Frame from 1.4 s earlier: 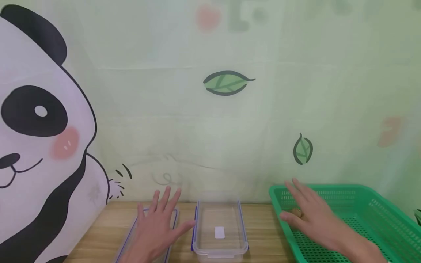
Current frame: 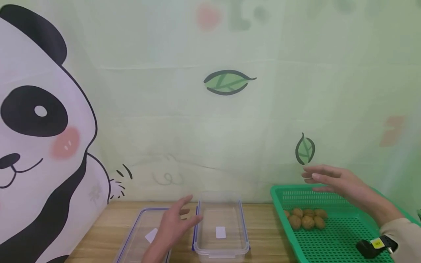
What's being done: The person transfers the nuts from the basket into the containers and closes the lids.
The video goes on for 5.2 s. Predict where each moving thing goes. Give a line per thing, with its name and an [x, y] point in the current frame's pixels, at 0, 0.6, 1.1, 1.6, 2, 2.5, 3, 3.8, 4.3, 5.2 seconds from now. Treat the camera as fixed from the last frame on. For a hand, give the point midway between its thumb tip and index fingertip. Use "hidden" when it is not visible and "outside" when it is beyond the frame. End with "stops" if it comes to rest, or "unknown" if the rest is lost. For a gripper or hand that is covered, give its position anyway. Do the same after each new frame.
brown walnut: [321, 214] [321, 214] [321, 214] [321, 214] [321, 214] [321, 214] [319, 204] [294, 182] [273, 180] [239, 190]
left hand: [196, 200] [200, 206] stops
right hand: [299, 170] [302, 177] [302, 186] [306, 193] [307, 200] [309, 206] [306, 196] [284, 177] [267, 175] [235, 184]

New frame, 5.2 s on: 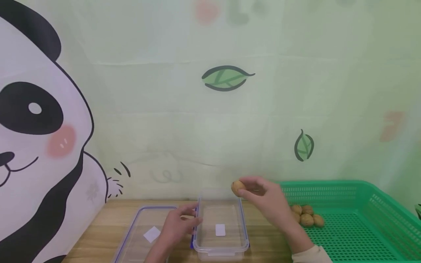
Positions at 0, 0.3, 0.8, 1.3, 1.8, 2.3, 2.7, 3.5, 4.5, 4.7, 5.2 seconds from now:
brown walnut: [238, 188] [228, 197] [218, 213] [212, 225] [210, 234] [209, 239] [210, 241] [209, 249] stops
right hand: [234, 182] [224, 191] [214, 205] [208, 218] [205, 226] [205, 230] [206, 233] [207, 227] [222, 197] [233, 191] [261, 171]

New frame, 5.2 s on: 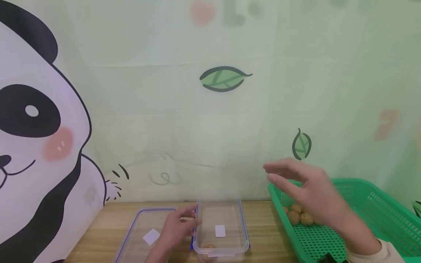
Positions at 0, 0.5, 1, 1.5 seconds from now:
right hand: [259, 170] [278, 154] [292, 160] [294, 177]

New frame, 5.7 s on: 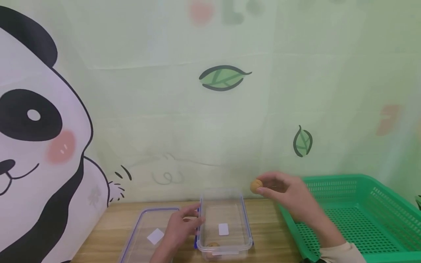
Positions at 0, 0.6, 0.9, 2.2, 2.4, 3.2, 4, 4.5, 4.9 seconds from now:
brown walnut: [257, 186] [237, 205] [230, 217] [223, 240] [223, 241] [225, 249] stops
right hand: [250, 181] [232, 199] [224, 209] [218, 231] [219, 232] [219, 233] [227, 211] [243, 192] [259, 181]

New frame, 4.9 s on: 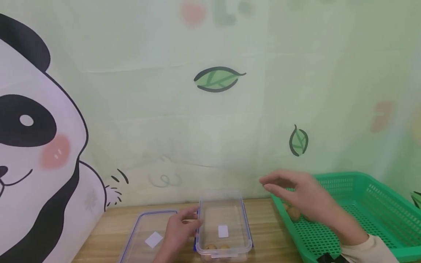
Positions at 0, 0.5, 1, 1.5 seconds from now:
right hand: [256, 181] [271, 161] [283, 161] [288, 167]

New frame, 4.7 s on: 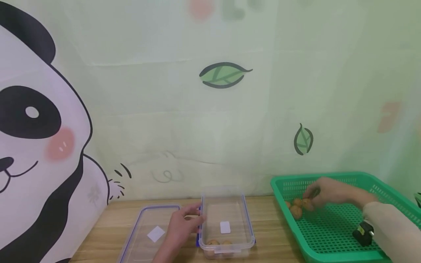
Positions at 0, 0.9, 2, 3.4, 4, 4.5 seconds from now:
brown walnut: [308, 205] [276, 173] [240, 195] [224, 229] [223, 233] [219, 235]
right hand: [297, 197] [267, 169] [234, 191] [218, 223] stops

